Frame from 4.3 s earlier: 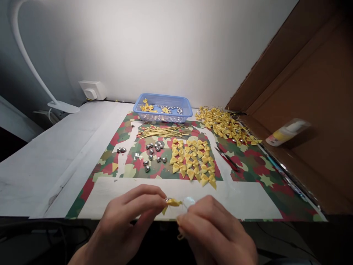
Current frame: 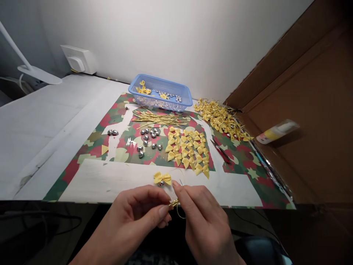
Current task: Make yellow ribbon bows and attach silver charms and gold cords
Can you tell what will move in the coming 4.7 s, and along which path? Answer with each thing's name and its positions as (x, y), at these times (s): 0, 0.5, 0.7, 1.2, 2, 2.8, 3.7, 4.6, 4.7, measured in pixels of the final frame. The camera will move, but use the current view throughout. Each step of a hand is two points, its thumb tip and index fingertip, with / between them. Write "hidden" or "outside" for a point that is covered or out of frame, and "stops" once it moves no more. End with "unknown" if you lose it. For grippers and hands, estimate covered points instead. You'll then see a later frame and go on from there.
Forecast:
gold cord: (173, 204) (168, 205) (166, 203) (169, 201) (167, 205) (161, 217) (162, 221) (159, 205) (159, 200)
needle with thin thread: (181, 185) (174, 187) (173, 187) (178, 184) (171, 191) (167, 192) (169, 192) (178, 196) (177, 191)
left hand: (172, 202)/(173, 202) (170, 200)/(170, 194) (170, 199)/(168, 197) (163, 198)/(166, 197) (162, 197)/(172, 206) (164, 193)/(166, 208) (166, 202)/(170, 212) (159, 186)/(162, 196) (159, 183)/(161, 192)
right hand: (184, 200)/(173, 183) (177, 201)/(168, 188) (176, 201)/(167, 190) (182, 196)/(171, 183) (179, 199)/(169, 200) (172, 206)/(163, 199) (173, 198)/(171, 216) (180, 179)/(172, 185) (180, 174)/(173, 178)

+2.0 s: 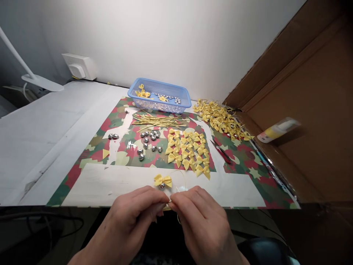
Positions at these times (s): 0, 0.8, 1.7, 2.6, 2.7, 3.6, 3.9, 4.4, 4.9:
gold cord: (167, 207) (161, 219) (163, 224) (160, 208) (160, 203) (163, 197) (161, 196) (161, 202) (162, 206)
needle with thin thread: (172, 194) (167, 195) (169, 195) (178, 198) (178, 193) (174, 192) (173, 191) (174, 186) (175, 179)
left hand: (163, 200)/(173, 208) (164, 195)/(167, 211) (166, 205)/(171, 214) (160, 188)/(163, 199) (159, 185)/(162, 195) (161, 184)/(163, 193) (158, 181)/(161, 189) (160, 188)/(161, 195) (162, 187)/(165, 199)
right hand: (180, 201)/(170, 203) (172, 208)/(164, 201) (173, 200)/(172, 218) (180, 181)/(173, 187) (180, 176)/(173, 180) (174, 184)/(167, 195) (177, 175)/(174, 184) (176, 179)/(171, 189) (182, 187)/(176, 189)

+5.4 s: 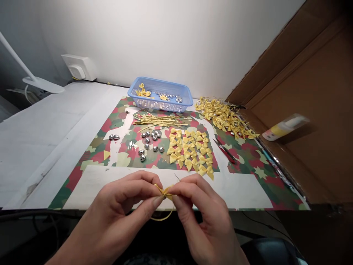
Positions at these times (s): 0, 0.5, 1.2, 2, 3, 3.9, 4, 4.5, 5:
gold cord: (162, 218) (159, 213) (161, 204) (160, 201) (160, 206) hidden hidden hidden hidden
needle with thin thread: (178, 178) (176, 186) (174, 185) (172, 182) (171, 181) stops
left hand: (161, 194)/(165, 208) (160, 193)/(163, 200) (161, 185)/(161, 193) (159, 185)/(159, 192) (162, 188)/(163, 195) (162, 194)/(158, 210) (162, 193)/(158, 209) (163, 191)/(157, 211) (163, 194)/(162, 206)
right hand: (181, 195)/(169, 199) (188, 202)/(180, 196) (185, 201)/(175, 200) (182, 199)/(171, 200) (178, 195)/(171, 205) (176, 195)/(173, 210) stops

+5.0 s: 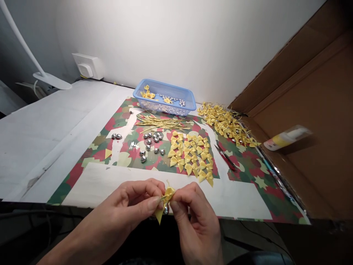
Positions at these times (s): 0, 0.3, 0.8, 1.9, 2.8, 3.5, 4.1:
left hand: (163, 197)/(161, 209) (163, 198)/(162, 209) (163, 199)/(161, 212) (161, 200)/(159, 206) (161, 206)/(162, 216) (163, 200)/(166, 218) (158, 194)/(165, 207)
right hand: (175, 198)/(171, 214) (175, 197)/(171, 213) (171, 198)/(166, 211) (169, 198)/(166, 212) (172, 200)/(165, 211) (185, 196)/(182, 191) (175, 192)/(169, 189)

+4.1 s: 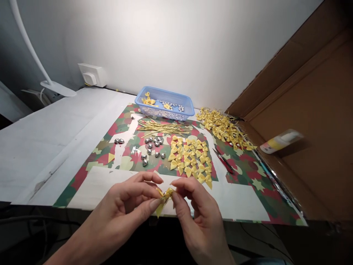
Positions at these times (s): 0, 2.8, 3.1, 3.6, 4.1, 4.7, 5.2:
yellow ribbon bow with silver bell: (165, 199) (165, 194) (164, 196) (166, 191) stops
gold cord: (160, 193) (150, 227) (152, 228) (155, 217) (154, 218) (157, 215) (157, 219)
needle with thin thread: hidden (164, 208) (167, 210) (169, 204) stops
left hand: (161, 196)/(167, 207) (160, 193)/(156, 211) (160, 199)/(157, 217) (162, 190)/(158, 202) (162, 190)/(161, 202) (161, 192)/(159, 207) (163, 193)/(161, 208)
right hand: (177, 193)/(171, 190) (183, 208)/(164, 207) (180, 193)/(166, 192) (184, 202)/(171, 198) (186, 203)/(172, 200) (183, 202)/(171, 201) (186, 202)/(174, 202)

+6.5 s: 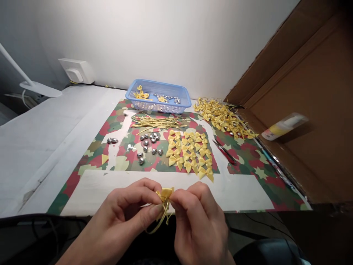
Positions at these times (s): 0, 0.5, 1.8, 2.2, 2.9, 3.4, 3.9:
needle with thin thread: (168, 212) (166, 206) (168, 205) (169, 205) (168, 207) (175, 198) (173, 201)
left hand: (163, 203)/(165, 217) (163, 203)/(165, 218) (154, 197)/(159, 213) (154, 197)/(160, 211) (156, 198)/(159, 216) (153, 198)/(160, 214) (150, 199)/(161, 212)
right hand: (181, 199)/(171, 199) (178, 196)/(168, 202) (188, 196)/(178, 206) (187, 198)/(176, 208) (187, 196)/(178, 207) (190, 199)/(180, 210) (190, 198)/(179, 210)

